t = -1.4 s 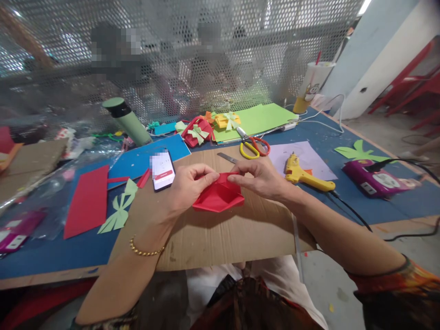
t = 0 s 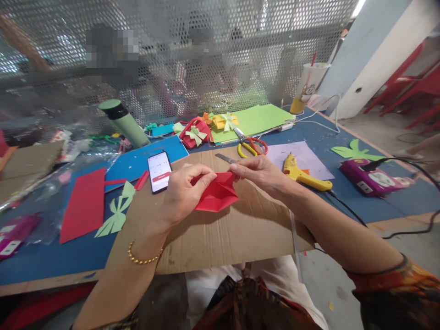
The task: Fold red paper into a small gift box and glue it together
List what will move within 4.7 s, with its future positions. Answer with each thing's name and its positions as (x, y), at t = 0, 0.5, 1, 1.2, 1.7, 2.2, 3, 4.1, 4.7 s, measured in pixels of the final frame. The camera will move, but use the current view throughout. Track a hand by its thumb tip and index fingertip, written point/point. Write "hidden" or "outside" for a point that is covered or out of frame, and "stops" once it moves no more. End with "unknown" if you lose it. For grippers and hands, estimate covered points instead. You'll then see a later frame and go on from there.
folded red paper box: (218, 192) (218, 197) (215, 201) (215, 202) (218, 203) (217, 198) (220, 204) (219, 205) (221, 198)
left hand: (213, 173)/(216, 181) (214, 176)/(215, 186) (216, 178)/(218, 188) (218, 178)/(219, 188) (218, 180)/(219, 191) (217, 176)/(217, 191) (220, 180)/(218, 193) (219, 182)/(214, 196) (217, 167)/(213, 181)
right hand: (227, 167)/(236, 182) (226, 172)/(233, 183) (224, 173)/(237, 187) (228, 166)/(231, 184) (221, 177)/(233, 186) (222, 173)/(237, 184) (224, 180)/(232, 187) stops

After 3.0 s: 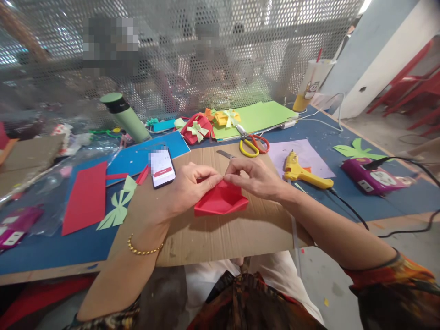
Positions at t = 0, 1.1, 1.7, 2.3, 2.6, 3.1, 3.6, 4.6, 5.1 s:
left hand: (222, 176)/(219, 189) (221, 177)/(216, 191) (219, 162)/(215, 177) (216, 173)/(212, 184) (217, 173)/(211, 185) (226, 170)/(218, 184) (219, 175)/(217, 185) (221, 176)/(216, 187) (219, 163)/(205, 183)
right hand: (226, 176)/(233, 183) (223, 174)/(233, 182) (224, 176)/(233, 183) (224, 178)/(233, 183) (224, 179)/(234, 184) (223, 180)/(233, 185) (227, 161)/(234, 175) unknown

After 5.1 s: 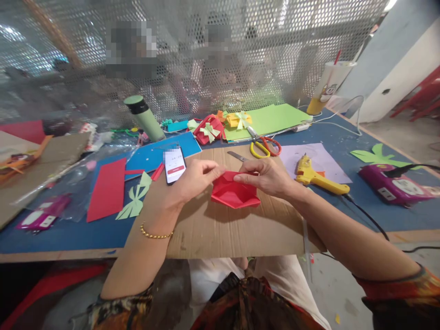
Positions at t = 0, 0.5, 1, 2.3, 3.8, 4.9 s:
left hand: (232, 162)/(217, 181) (236, 170)/(221, 182) (233, 171)/(223, 183) (230, 171)/(218, 184) (235, 180)/(228, 189) (228, 177)/(226, 185)

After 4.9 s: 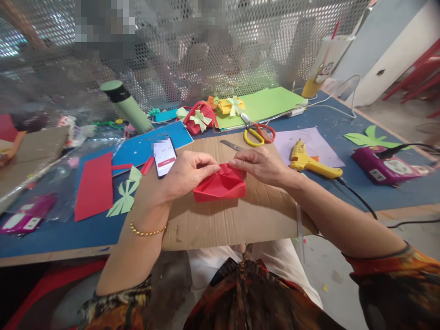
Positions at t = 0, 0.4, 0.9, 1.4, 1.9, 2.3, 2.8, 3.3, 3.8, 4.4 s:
folded red paper box: (221, 184) (216, 169) (220, 174) (221, 173) (221, 173) (226, 153) (228, 149) (233, 142) stops
left hand: (220, 167)/(219, 176) (212, 154)/(211, 163) (219, 161)/(218, 170) (217, 160)/(218, 167) (221, 150)/(219, 158) (223, 155)/(222, 145) (224, 154)/(209, 136) (218, 145)/(211, 142) (216, 142)/(210, 143) (206, 140)/(210, 132)
right hand: (224, 160)/(242, 174) (226, 185)/(217, 137) (218, 178)/(219, 152) (216, 169)/(227, 168) (220, 166)/(223, 168) (228, 150)/(230, 154) (233, 144)/(233, 147) (238, 138)/(236, 140) (238, 138)/(236, 142) (243, 139)/(240, 140)

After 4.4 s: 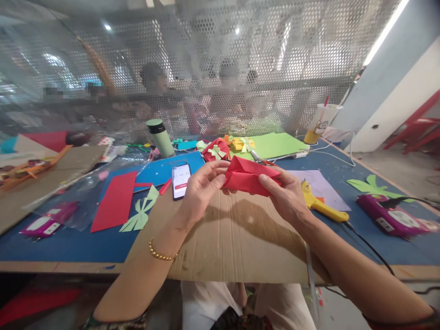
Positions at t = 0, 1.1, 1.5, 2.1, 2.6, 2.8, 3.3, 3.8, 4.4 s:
folded red paper box: (250, 176) (242, 202) (239, 215) (244, 231) (245, 232) stops
left hand: (229, 174)/(231, 167) (224, 196)/(228, 192) (222, 219)/(222, 222) (232, 236)/(233, 248) (235, 253)/(235, 266) (228, 248)/(237, 267) (224, 249)/(240, 274) (235, 255)/(234, 269) (245, 267)/(235, 271)
right hand: (258, 175)/(254, 175) (260, 198)/(259, 198) (249, 211)/(247, 210) (250, 222)/(244, 218) (248, 231)/(244, 228) (248, 230)/(245, 225) (249, 229)/(246, 224) (247, 228)/(245, 229) (249, 227)/(246, 225)

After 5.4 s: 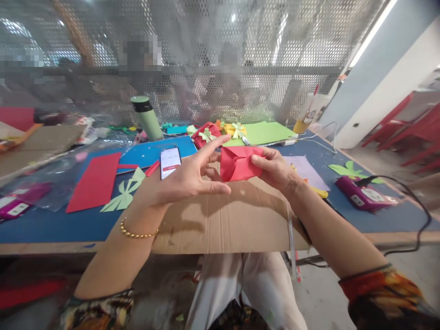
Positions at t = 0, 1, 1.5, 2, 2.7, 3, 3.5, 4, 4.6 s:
folded red paper box: (241, 163) (235, 157) (226, 156) (237, 180) (238, 193) (241, 201) stops
left hand: (236, 189)/(237, 143) (236, 169)/(230, 162) (233, 162)/(229, 161) (243, 181)/(244, 175) (242, 196)/(245, 187) (245, 201)/(244, 199) (242, 201)/(240, 202) (244, 203)/(240, 203) (240, 202)/(240, 202)
right hand: (250, 158)/(244, 155) (245, 157)/(241, 154) (239, 166)/(234, 153) (244, 168)/(234, 165) (241, 174)/(229, 171) (234, 178)/(225, 178) (236, 179)/(226, 179) stops

